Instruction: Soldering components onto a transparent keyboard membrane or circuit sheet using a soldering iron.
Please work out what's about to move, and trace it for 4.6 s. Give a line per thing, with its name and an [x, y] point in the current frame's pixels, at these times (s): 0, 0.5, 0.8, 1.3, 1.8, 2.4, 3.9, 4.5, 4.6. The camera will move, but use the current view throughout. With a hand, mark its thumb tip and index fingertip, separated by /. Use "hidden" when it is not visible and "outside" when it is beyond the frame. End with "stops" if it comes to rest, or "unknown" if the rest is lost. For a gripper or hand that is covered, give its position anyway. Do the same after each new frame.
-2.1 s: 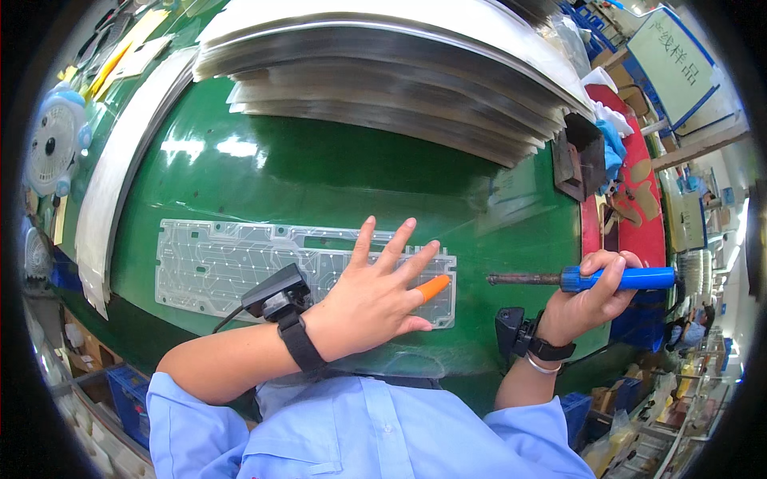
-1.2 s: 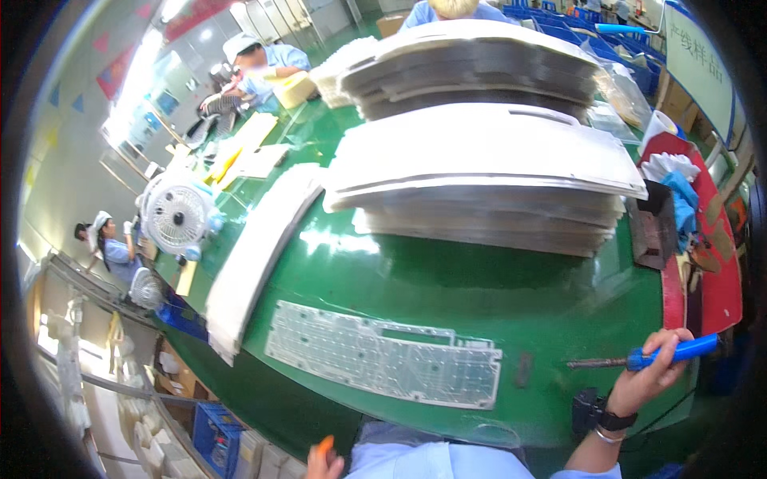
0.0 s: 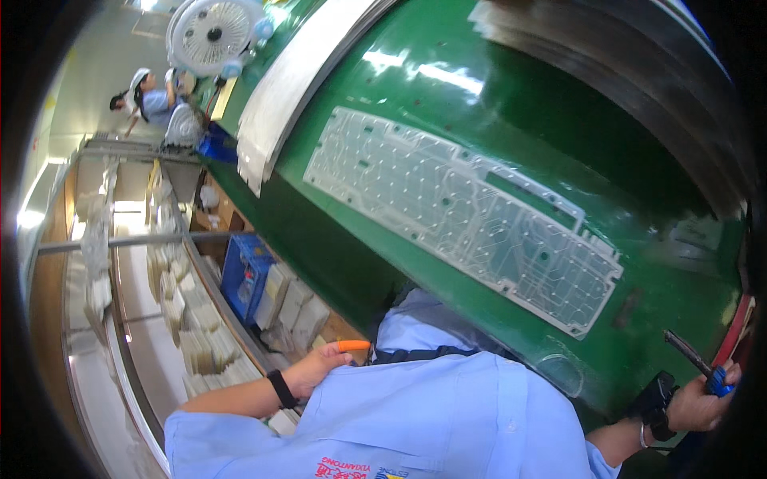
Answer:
blue-handled soldering iron: [706, 371] [707, 368] [708, 367] [711, 370] [709, 372] [711, 389] [708, 376] stops
left hand: [353, 359]/[366, 349] [365, 406]/[376, 408] [367, 381]/[375, 380] unknown

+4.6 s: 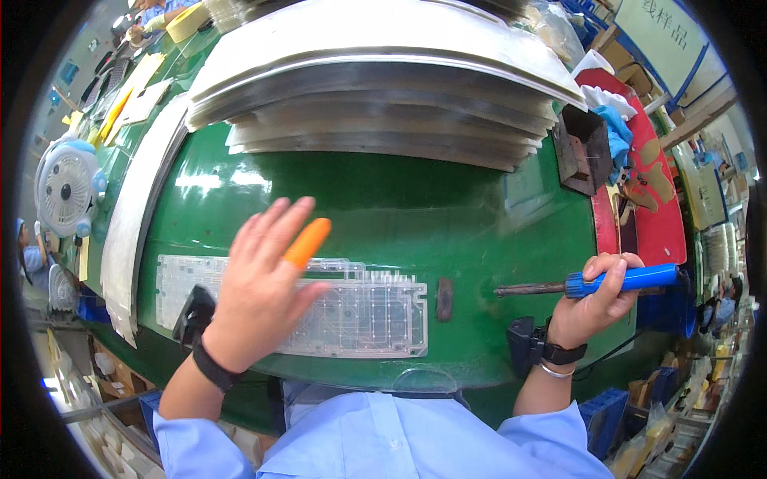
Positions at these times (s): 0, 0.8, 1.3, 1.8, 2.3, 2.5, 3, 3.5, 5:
blue-handled soldering iron: [586, 284] [587, 279] [587, 282] [588, 285] [586, 284] [585, 284] [579, 283] [581, 281] [564, 308]
transparent keyboard membrane sheet: [291, 311] [288, 338] [276, 323] [276, 304] [273, 305] [273, 305] [273, 305] [273, 305] hidden
transparent keyboard membrane sheet: hidden hidden hidden [399, 32] [412, 31] [405, 30] [394, 36] [404, 37] [306, 303]
left hand: [339, 311]/[311, 239] [301, 359]/[309, 346] [352, 397]/[346, 348] [344, 353]/[343, 298] [335, 62]/[328, 34] [325, 45]/[314, 37] [289, 42]/[286, 29] [245, 73]/[245, 59] [274, 339]/[277, 325]
right hand: [625, 260]/[624, 252] [624, 254]/[622, 249] [622, 256]/[620, 251] [615, 260]/[617, 256] [605, 260]/[608, 259] [604, 261]/[607, 259] [603, 260]/[605, 258] [605, 255]/[607, 252] [602, 283]/[613, 270]

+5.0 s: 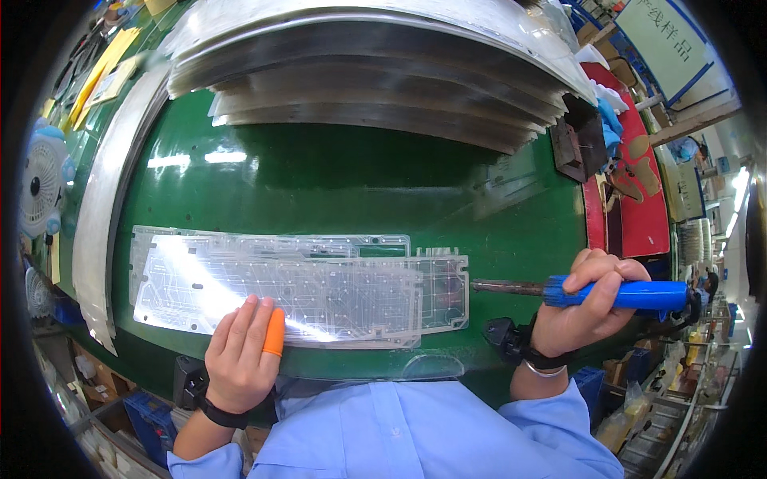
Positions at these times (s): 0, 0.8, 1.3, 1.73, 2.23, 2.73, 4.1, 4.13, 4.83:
blue-handled soldering iron: [579, 292] [553, 282] [588, 270] [590, 271] [588, 270] [593, 275] [591, 263] [590, 262] [556, 280]
transparent keyboard membrane sheet: [304, 291] [307, 294] [311, 289] [300, 292] [283, 293] [310, 302] hidden hidden hidden
transparent keyboard membrane sheet: hidden hidden hidden hidden hidden [461, 5] [317, 290] [316, 294] [307, 308]
left hand: [270, 333]/[273, 317] [379, 352]/[355, 308] [440, 341]/[430, 298] [396, 362]/[384, 302] [386, 355]/[392, 314] [367, 163]/[385, 92] [280, 328]/[282, 316] [287, 332]/[289, 321] [326, 373]/[299, 338]
right hand: [615, 271]/[623, 258] [567, 257]/[581, 246] [627, 248]/[629, 236] [626, 249]/[625, 243] [624, 248]/[624, 241] [621, 255]/[622, 251] [624, 241]/[621, 237] [625, 241]/[622, 237] [575, 253]/[584, 240]

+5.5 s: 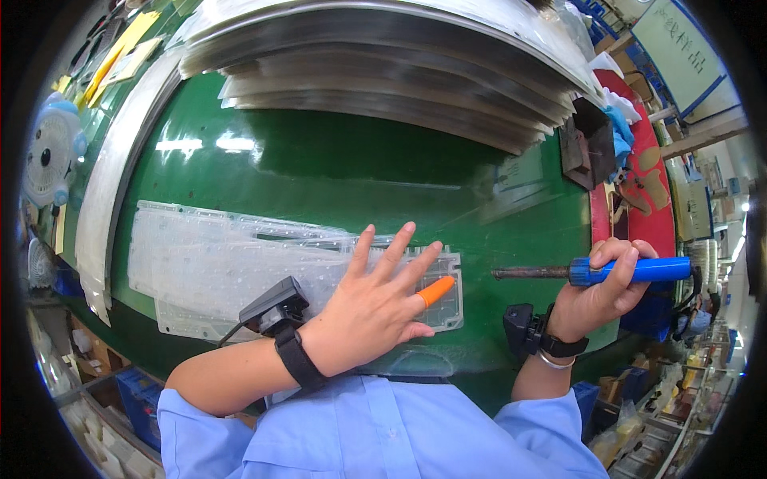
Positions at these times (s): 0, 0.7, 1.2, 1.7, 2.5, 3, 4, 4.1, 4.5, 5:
blue-handled soldering iron: [591, 271] [592, 276] [587, 271] [588, 274] [587, 293] [553, 288] [589, 277] [591, 278] [587, 274] [587, 273]
transparent keyboard membrane sheet: [308, 291] [292, 292] [282, 291] [282, 291] hidden hidden hidden hidden hidden hidden
transparent keyboard membrane sheet: hidden hidden outside [473, 4] [306, 296] [301, 295] [299, 289] [291, 291] [284, 289] [284, 289]
left hand: [428, 334]/[430, 292] [306, 353]/[285, 292] [309, 93]/[318, 12] [359, 6]/outside [270, 322]/[271, 307] [327, 374]/[283, 311] [408, 344]/[409, 298] [367, 342]/[365, 293] [331, 185]/[317, 113] outside
right hand: [636, 251]/[635, 239] [630, 257]/[632, 246] [616, 250]/[617, 246] [615, 251]/[617, 248] [625, 270]/[632, 260] [565, 261]/[580, 250] [628, 257]/[625, 247] [632, 258]/[630, 248] [621, 254]/[620, 248] [610, 250]/[614, 246]

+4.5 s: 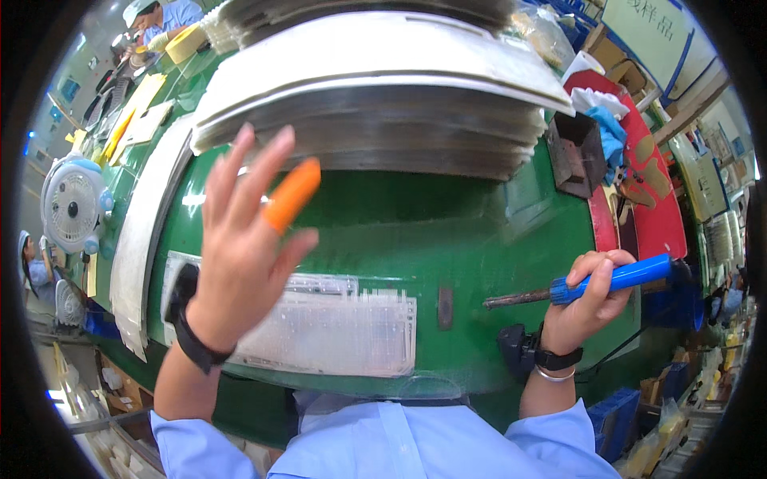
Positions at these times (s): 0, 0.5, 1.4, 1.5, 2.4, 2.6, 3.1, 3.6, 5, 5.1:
blue-handled soldering iron: [578, 286] [579, 285] [568, 301] [553, 304] [562, 287] [580, 286] [582, 286] [578, 284] [548, 312] [543, 313]
transparent keyboard membrane sheet: [381, 51] [393, 43] [311, 327] [308, 327] [307, 320] [315, 320] [306, 325] [288, 324] hidden hidden
transparent keyboard membrane sheet: hidden hidden hidden hidden hidden hidden hidden [371, 54] [307, 332] [306, 333]
left hand: [319, 242]/[302, 182] [286, 61]/[278, 59] [252, 349]/[251, 338] [250, 350]/[251, 337] [425, 368]/[431, 316] [432, 366]/[422, 333] [378, 375]/[369, 318] [321, 253]/[294, 179] [267, 354]/[267, 344] [269, 354]/[266, 344]
right hand: [610, 260]/[610, 253] [601, 257]/[606, 253] [605, 271]/[611, 256] [585, 275]/[595, 261] [596, 256]/[600, 239] [622, 258]/[621, 243] [621, 258]/[621, 249] [611, 256]/[610, 249] [579, 280]/[591, 269] [567, 282]/[580, 269]

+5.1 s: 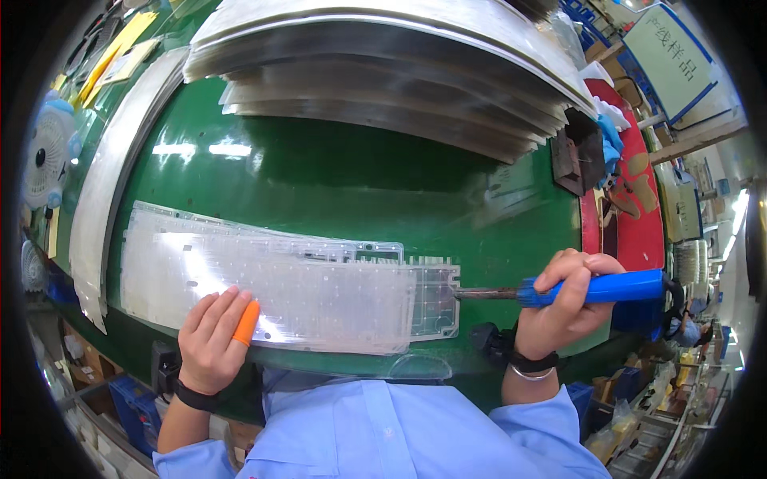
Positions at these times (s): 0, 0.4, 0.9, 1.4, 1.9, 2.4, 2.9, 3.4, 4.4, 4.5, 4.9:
blue-handled soldering iron: [557, 291] [547, 282] [584, 270] [585, 271] [584, 269] [578, 265] [583, 267] [583, 265] [547, 281] [543, 282] [570, 270]
transparent keyboard membrane sheet: [296, 296] [299, 291] [301, 281] [309, 283] [277, 284] [293, 288] [293, 288] [293, 288] hidden hidden hidden
transparent keyboard membrane sheet: hidden hidden hidden hidden hidden [461, 9] [460, 16] [444, 111] [296, 288] stops
left hand: [249, 319]/[247, 308] [295, 341]/[266, 302] [426, 340]/[421, 304] [431, 334]/[412, 313] [283, 327]/[272, 277] [331, 87]/[342, 8] [320, 8]/outside [196, 116]/[204, 88] [271, 368]/[245, 314] [285, 371]/[257, 318] [420, 330]/[416, 289]
right hand: [583, 264]/[595, 255] [560, 260]/[571, 246] [623, 248]/[622, 236] [617, 251]/[617, 244] [612, 248]/[614, 242] [603, 243]/[605, 238] [601, 247]/[602, 242] [605, 245]/[606, 241] [553, 258]/[569, 247] [549, 258]/[566, 248] [604, 244]/[607, 233]

